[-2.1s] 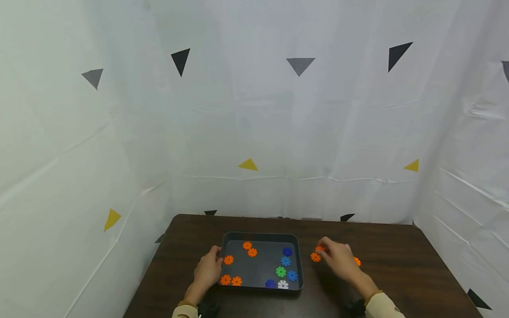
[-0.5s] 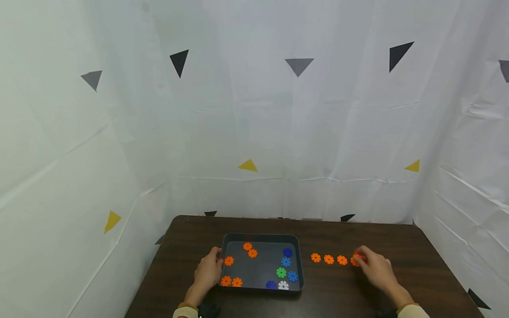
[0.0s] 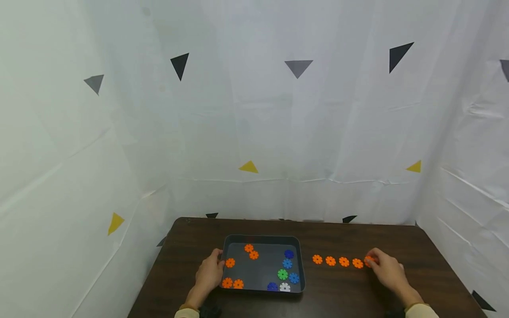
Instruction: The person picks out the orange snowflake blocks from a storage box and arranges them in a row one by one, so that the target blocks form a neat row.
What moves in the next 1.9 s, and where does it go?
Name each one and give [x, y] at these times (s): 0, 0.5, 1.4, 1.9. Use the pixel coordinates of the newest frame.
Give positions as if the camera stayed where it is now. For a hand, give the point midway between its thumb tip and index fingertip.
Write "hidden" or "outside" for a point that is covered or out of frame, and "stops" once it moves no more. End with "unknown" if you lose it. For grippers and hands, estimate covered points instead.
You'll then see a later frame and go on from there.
right hand: [363, 253] [364, 255] [348, 247] [311, 244]

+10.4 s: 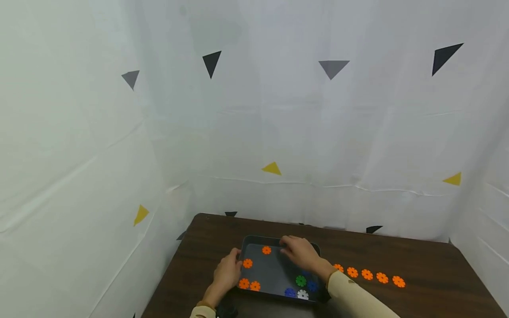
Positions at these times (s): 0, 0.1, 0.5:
right hand: [281, 244] [279, 244] [271, 245]

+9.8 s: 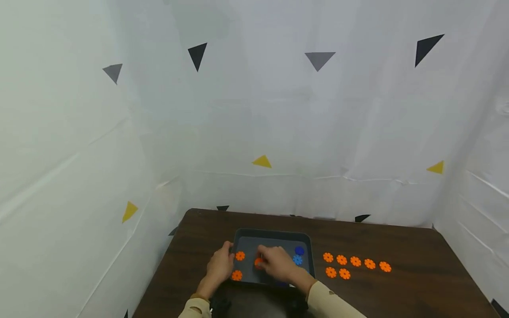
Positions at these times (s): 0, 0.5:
orange snowflake block: [259, 262] [279, 256]
right hand: [258, 257] [277, 252]

